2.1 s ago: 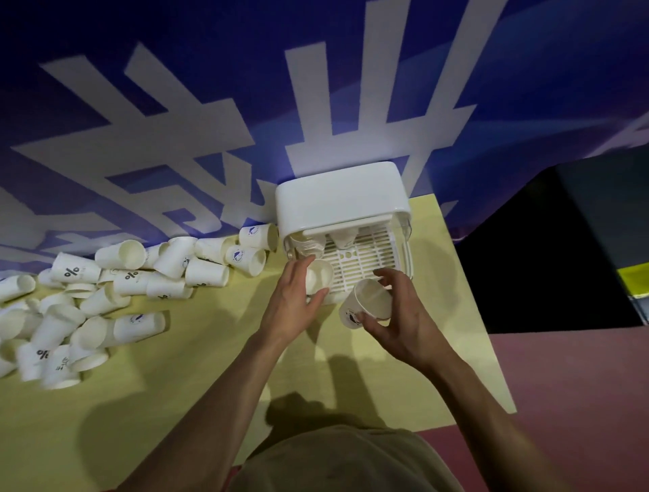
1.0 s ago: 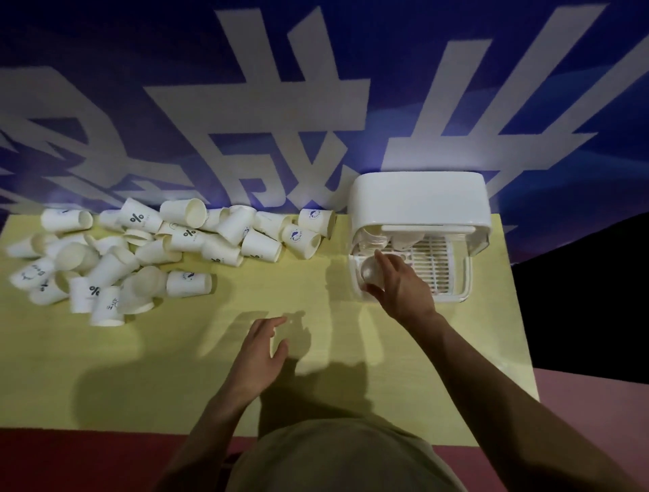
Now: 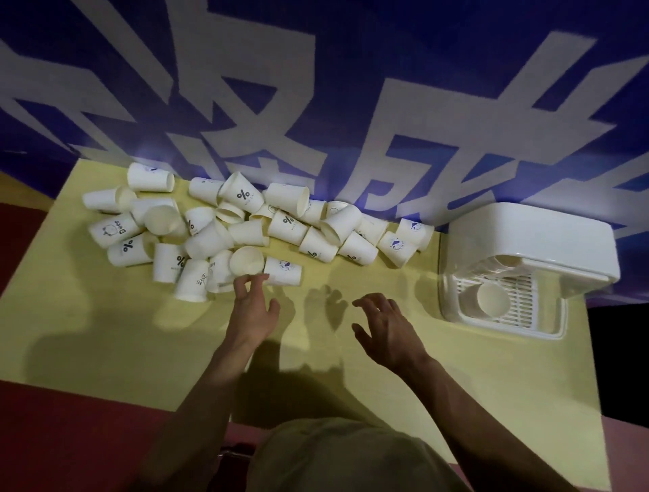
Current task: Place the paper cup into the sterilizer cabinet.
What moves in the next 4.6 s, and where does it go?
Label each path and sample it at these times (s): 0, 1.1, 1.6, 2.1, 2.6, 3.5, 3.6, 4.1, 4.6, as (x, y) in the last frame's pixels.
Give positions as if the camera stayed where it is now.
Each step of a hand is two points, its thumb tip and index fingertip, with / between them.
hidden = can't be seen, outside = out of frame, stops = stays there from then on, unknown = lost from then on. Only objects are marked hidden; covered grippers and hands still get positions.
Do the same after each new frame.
paper cup with percent sign: (244, 263) (273, 281) (368, 312) (514, 334) (553, 316) (551, 314) (544, 316) (533, 312) (533, 312)
paper cup with blue logo: (283, 272) (302, 291) (435, 366) (564, 365) (576, 323) hidden hidden hidden hidden
left hand: (274, 303)/(267, 278) (288, 292)/(266, 263) (382, 324)/(364, 286) (545, 354)/(520, 309) (588, 333)/(566, 288) (570, 332)/(567, 292) (562, 334)/(559, 294) (560, 340)/(561, 298) (506, 332)/(489, 297)
right hand: (356, 328)/(357, 305) (302, 308)/(303, 261) (429, 379)/(440, 347) (563, 379)/(573, 340) (574, 339)/(585, 304) (582, 345)/(596, 312) (587, 352)/(601, 318) (595, 337)/(599, 309) (518, 324)/(515, 293)

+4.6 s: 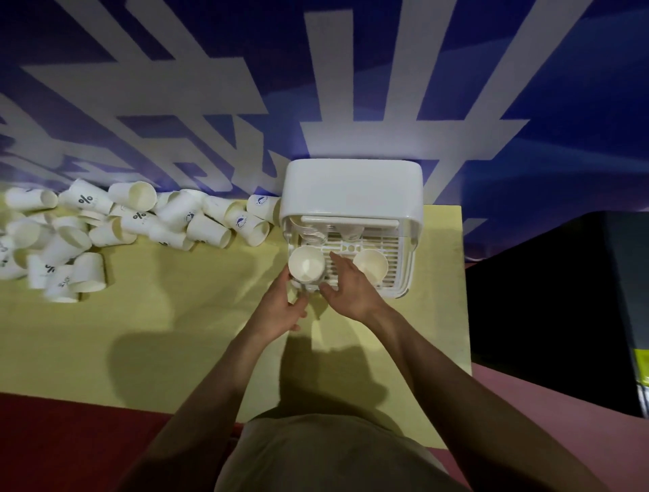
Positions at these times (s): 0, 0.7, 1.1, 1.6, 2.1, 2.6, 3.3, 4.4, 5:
stack of nested paper cups: (307, 266) (344, 257) (377, 256) (391, 247) (394, 236) (387, 233) (347, 236) hidden hidden
white paper cup with black print: (170, 235) (170, 235) (170, 235) (170, 235) (170, 235) (170, 235) (170, 235) (170, 235) (175, 251)
white paper cup with logo: (180, 211) (180, 211) (180, 211) (180, 211) (180, 211) (180, 211) (180, 211) (170, 215) (210, 270)
left hand: (309, 294)/(298, 260) (344, 287)/(331, 251) (371, 282)/(361, 249) (385, 273)/(381, 237) (378, 257)/(381, 241) (373, 264)/(375, 232) (178, 331)/(176, 303) (128, 255)/(123, 236) (160, 261)/(159, 244)
right hand: (321, 284)/(332, 253) (350, 283)/(364, 252) (381, 286)/(398, 255) (394, 270)/(405, 241) (393, 273)/(394, 237) (385, 271)/(401, 242) (236, 315)/(238, 292) (177, 227)/(166, 202) (202, 283)/(219, 252)

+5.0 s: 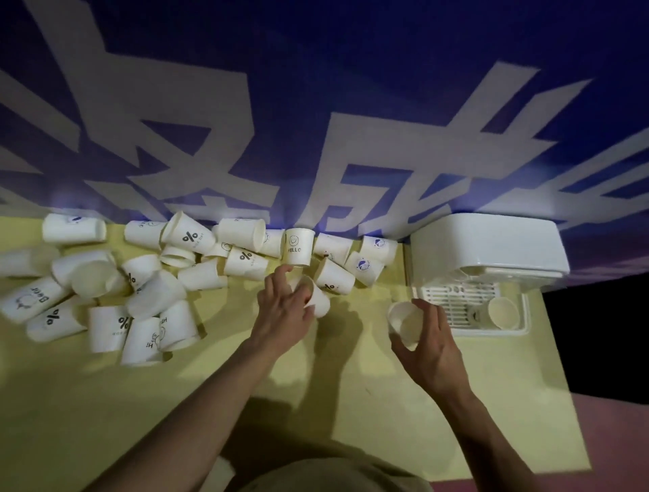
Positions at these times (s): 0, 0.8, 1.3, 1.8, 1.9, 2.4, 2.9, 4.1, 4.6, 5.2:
white paper cup with black print: (312, 298) (533, 320) (518, 314) (511, 313) (514, 312) hidden hidden hidden hidden hidden
white paper cup with logo: (406, 323) (554, 362) (579, 351) (576, 328) (570, 321) (496, 311) stops
paper cup with percent sign: (335, 277) (335, 277) (335, 277) (335, 277) (335, 277) (335, 277) (335, 277) (330, 296) (387, 323) (541, 321)
paper cup with blue logo: (364, 268) (364, 268) (364, 268) (364, 268) (364, 268) (364, 268) (364, 268) (359, 277) (441, 331) (564, 358)
left hand: (308, 312)/(304, 292) (540, 341)/(559, 307) (522, 331)/(530, 303) (518, 332)/(512, 291) (518, 333)/(508, 290) (472, 353)/(463, 321) (393, 339)/(382, 309) (327, 315)/(322, 281) (392, 341)/(403, 305) (554, 345)/(568, 302)
right hand: (391, 337)/(414, 304) (553, 376)/(569, 345) (587, 363)/(596, 334) (587, 338)/(594, 310) (581, 333)/(587, 304) (499, 330)/(501, 297) (503, 354)/(514, 321) (363, 299)/(372, 272) (446, 350)/(454, 319) (563, 378)/(579, 347)

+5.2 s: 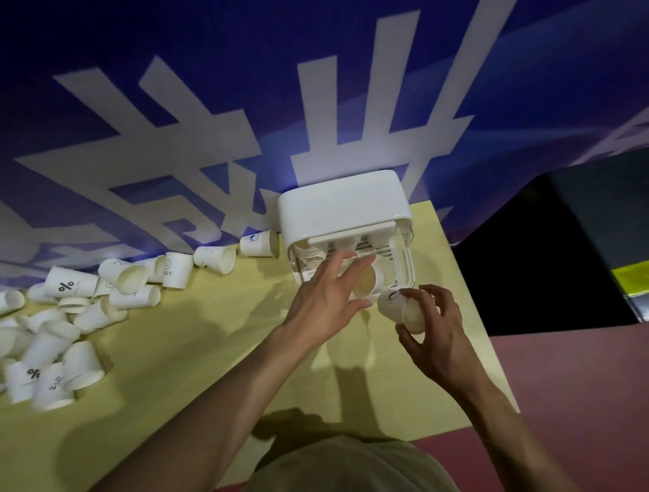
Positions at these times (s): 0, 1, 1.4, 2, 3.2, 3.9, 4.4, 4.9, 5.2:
paper cup with percent sign: (362, 278) (383, 273) hidden hidden hidden hidden hidden hidden hidden
paper cup with blue logo: (402, 308) (434, 295) (389, 271) (378, 270) (384, 270) stops
white paper cup: (215, 259) (215, 259) (215, 259) (215, 259) (215, 257) (237, 261) (248, 280) (324, 295) (365, 278)
paper cup with blue logo: (259, 244) (259, 244) (259, 244) (259, 244) (251, 245) (245, 262) (268, 307) (360, 316) (414, 310)
left hand: (369, 300)/(369, 253) (386, 291)/(394, 257) (368, 296)/(366, 255) (298, 338)/(293, 301) (188, 288)/(197, 254) (208, 271)/(229, 243) (231, 295)/(241, 263) (315, 311)/(325, 277) (378, 291)/(369, 257)
right hand: (401, 330)/(405, 294) (439, 309)/(445, 274) (397, 286)/(397, 250) (372, 289)/(374, 253) (261, 266)/(256, 234) (250, 279)/(254, 254) (270, 327)/(266, 294) (358, 330)/(369, 290) (408, 325)/(428, 287)

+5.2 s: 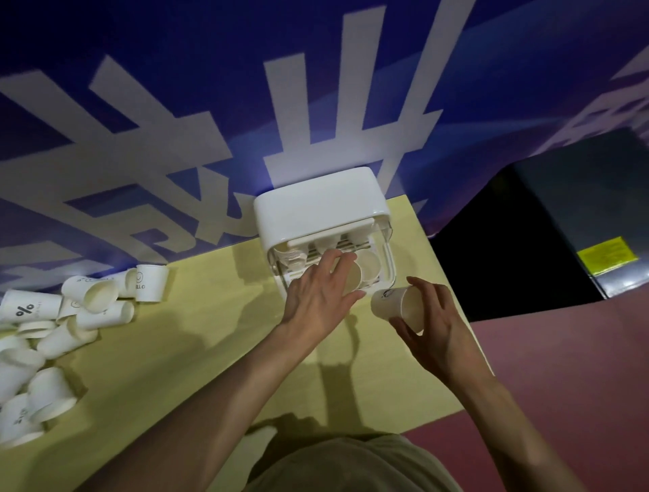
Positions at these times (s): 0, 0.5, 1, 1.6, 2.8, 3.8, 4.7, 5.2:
white paper cup: (348, 276) (365, 268) (365, 269) hidden hidden hidden hidden hidden
paper cup with blue logo: (398, 305) (420, 300) (422, 280) (365, 269) stops
paper cup with black drawing: (51, 394) (51, 394) (51, 394) (51, 394) (51, 394) (65, 412) (147, 386) (307, 305)
white paper cup with logo: (16, 371) (16, 371) (16, 371) (16, 371) (16, 371) (14, 374) (190, 358) (354, 324)
left hand: (361, 289)/(350, 256) (375, 287)/(375, 254) (379, 284)/(371, 246) (315, 324)/(310, 293) (41, 430)/(25, 406) (60, 427)/(47, 414) (134, 413)/(126, 381) (316, 330)/(307, 289)
right hand: (393, 321)/(409, 281) (420, 310)/(428, 276) (425, 292)/(431, 258) (362, 291)/(354, 257) (107, 403)/(106, 384) outside/(24, 350) (180, 380)/(161, 338) (352, 342)/(348, 307)

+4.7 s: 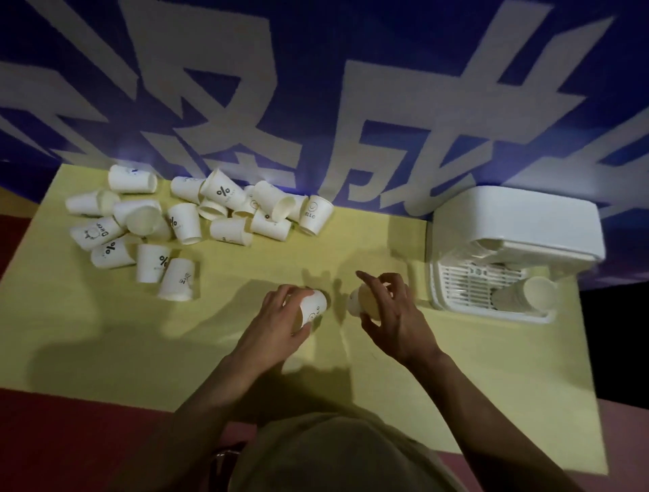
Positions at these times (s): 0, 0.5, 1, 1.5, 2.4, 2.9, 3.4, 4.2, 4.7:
paper cup with black drawing: (311, 306) (504, 307) (563, 296) (546, 297) hidden hidden hidden hidden hidden
white paper cup with logo: (365, 301) (534, 345) (615, 344) (610, 334) (557, 294) hidden hidden hidden hidden
stack of nested paper cups: (516, 296) (516, 296) (516, 296) (516, 296) (516, 296) (529, 291) (554, 283) (616, 287) (568, 283)
left hand: (309, 326)/(311, 294) (519, 335)/(528, 294) (580, 313)/(590, 278) (561, 315)/(576, 281) (525, 323)/(524, 277) (540, 323)/(531, 275) (556, 317)/(553, 264) (510, 329)/(514, 285) (257, 315)/(244, 284)
right hand: (362, 317)/(363, 274) (538, 361)/(546, 328) (625, 356)/(639, 326) (623, 345)/(635, 316) (560, 310)/(566, 279) (554, 312)/(566, 282) (570, 312)/(582, 278) (585, 318)/(597, 287) (398, 322)/(391, 300)

